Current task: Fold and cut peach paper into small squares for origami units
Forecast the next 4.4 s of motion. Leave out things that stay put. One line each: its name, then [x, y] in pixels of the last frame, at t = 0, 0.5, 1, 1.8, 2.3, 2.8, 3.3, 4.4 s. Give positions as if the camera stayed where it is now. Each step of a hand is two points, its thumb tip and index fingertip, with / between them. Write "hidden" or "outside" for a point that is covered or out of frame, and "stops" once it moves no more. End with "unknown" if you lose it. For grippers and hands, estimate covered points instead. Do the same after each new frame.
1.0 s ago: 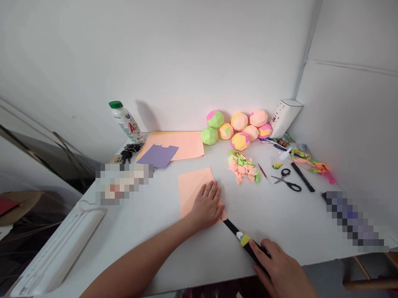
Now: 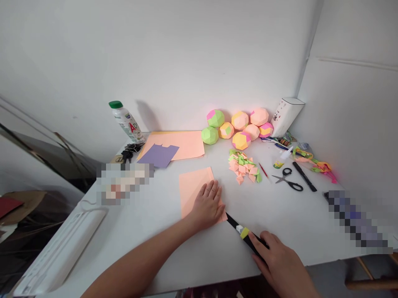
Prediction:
peach paper sheet: [201, 196] [201, 196] [201, 196] [200, 210] [201, 209] [201, 209] [203, 218] [203, 219]
black and yellow utility knife: [249, 238] [246, 231] [244, 226] [246, 231] [245, 228] [238, 219] [237, 221] [230, 203]
left hand: [223, 204]/[221, 188] [223, 204]/[221, 188] [225, 207]/[220, 188] [226, 215]/[219, 192] [224, 210]/[219, 189] [224, 211]/[219, 189] [225, 213]/[220, 197] [224, 209]/[217, 186]
right hand: [261, 248]/[249, 233] [254, 239]/[245, 227] [252, 233]/[243, 221] [256, 243]/[247, 230] [255, 239]/[246, 226] [249, 230]/[240, 216] [248, 234]/[239, 217] [239, 210]/[232, 200]

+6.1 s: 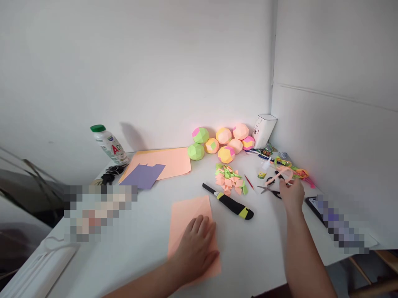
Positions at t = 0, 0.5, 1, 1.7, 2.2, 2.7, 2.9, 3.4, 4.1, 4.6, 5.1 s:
peach paper sheet: [193, 238] [196, 239] [203, 234] [202, 261] [213, 238] [210, 233] [210, 233] [206, 232] stops
black and yellow utility knife: [230, 203] [230, 203] [230, 203] [255, 198] [274, 205] stops
left hand: [213, 251]/[215, 227] outside/[222, 253] outside/[207, 253] outside/[194, 290] [205, 252]/[192, 267] [194, 244]/[201, 228] [214, 287]/[219, 245] [214, 285]/[213, 241] [216, 284]/[208, 239] stops
right hand: [281, 177]/[286, 174] [234, 226]/[219, 229] [241, 287]/[228, 293] [263, 213]/[256, 202] [246, 231]/[240, 217] [232, 218]/[228, 223] [231, 217]/[229, 222] [215, 220]/[206, 222] [214, 219]/[201, 218] stops

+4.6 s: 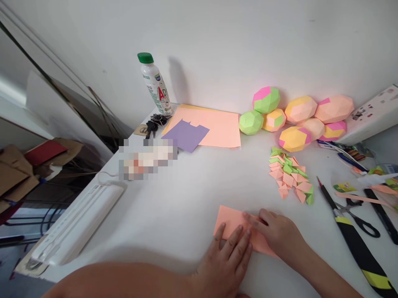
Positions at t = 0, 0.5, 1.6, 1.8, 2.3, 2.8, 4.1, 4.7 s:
peach paper sheet: [247, 231] [246, 231] [246, 230] [246, 231] [246, 231] [245, 231] [258, 244] [259, 254]
left hand: outside/[251, 245] outside/[251, 244] [224, 242]/[223, 251] [220, 237]/[221, 240] [223, 237]/[220, 234] [221, 233]/[225, 218] [218, 231]/[221, 232] [232, 239]/[227, 244]
right hand: [265, 222]/[246, 214] [265, 222]/[245, 213] [267, 221]/[245, 211] [265, 221]/[245, 211] [265, 222]/[246, 212] [262, 221]/[244, 211] [302, 251]/[295, 242] [302, 262]/[295, 253]

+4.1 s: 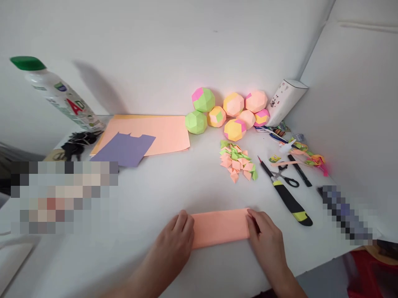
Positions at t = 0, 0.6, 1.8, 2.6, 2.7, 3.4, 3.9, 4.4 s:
peach paper sheet: [219, 228] [219, 236] [221, 237] [222, 237] [222, 237] [222, 237] [220, 238] [225, 238]
left hand: [180, 233]/[185, 233] [192, 235]/[191, 242] [205, 241]/[217, 223] [206, 245]/[220, 228] [206, 245]/[221, 229] [206, 247]/[222, 229] [206, 248]/[221, 229] [207, 247]/[214, 232]
right hand: [251, 217]/[247, 212] [252, 226]/[248, 221] [253, 226]/[248, 221] [254, 225]/[249, 223] [254, 225]/[249, 222] [229, 235]/[231, 219] [238, 240]/[234, 219] [253, 257]/[240, 248]

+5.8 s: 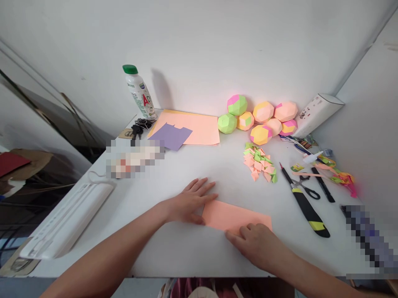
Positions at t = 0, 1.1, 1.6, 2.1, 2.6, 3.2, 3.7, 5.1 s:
peach paper sheet: [237, 220] [237, 218] [237, 219] [236, 217] [237, 219] [217, 212] [221, 206] [220, 207]
black and yellow utility knife: [304, 203] [304, 203] [304, 203] [304, 203] [304, 203] [303, 203] [288, 263] [292, 271]
left hand: [201, 222]/[216, 196] [201, 217]/[217, 197] [201, 220]/[217, 195] [198, 219]/[216, 196] [200, 215]/[222, 197] [221, 225]/[226, 213] [223, 214]/[228, 198] [224, 214]/[229, 199]
right hand: [248, 241]/[231, 235] [246, 245]/[233, 243] [220, 230]/[209, 226] [270, 244]/[248, 236] [301, 241]/[291, 239] [307, 215]/[306, 206] [306, 289]/[295, 270] [310, 297]/[299, 277]

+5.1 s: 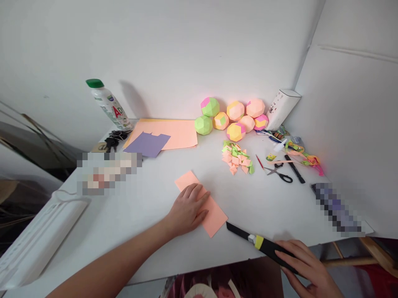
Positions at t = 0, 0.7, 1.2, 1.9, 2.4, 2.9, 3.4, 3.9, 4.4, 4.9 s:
peach paper sheet: [200, 203] [200, 203] [200, 203] [200, 203] [201, 204] [201, 204] [201, 204] [201, 204] [201, 204] [205, 213]
black and yellow utility knife: [269, 248] [269, 248] [270, 248] [270, 248] [264, 247] [250, 244] [258, 247] [253, 237] [242, 223] [251, 243]
left hand: [205, 209]/[209, 195] [205, 209]/[209, 194] [205, 209]/[209, 195] [205, 209]/[209, 194] [204, 210]/[210, 197] [216, 224]/[213, 195] [216, 224]/[213, 195] [216, 224]/[214, 194] [217, 226]/[214, 196] [214, 217]/[213, 205]
right hand: [285, 267]/[274, 251] [286, 267]/[274, 251] [286, 268]/[275, 251] [286, 266]/[275, 250] [280, 265]/[270, 251] [265, 266]/[256, 252] [275, 266]/[264, 251] [267, 253]/[256, 242] [257, 235]/[244, 229] [266, 261]/[256, 247]

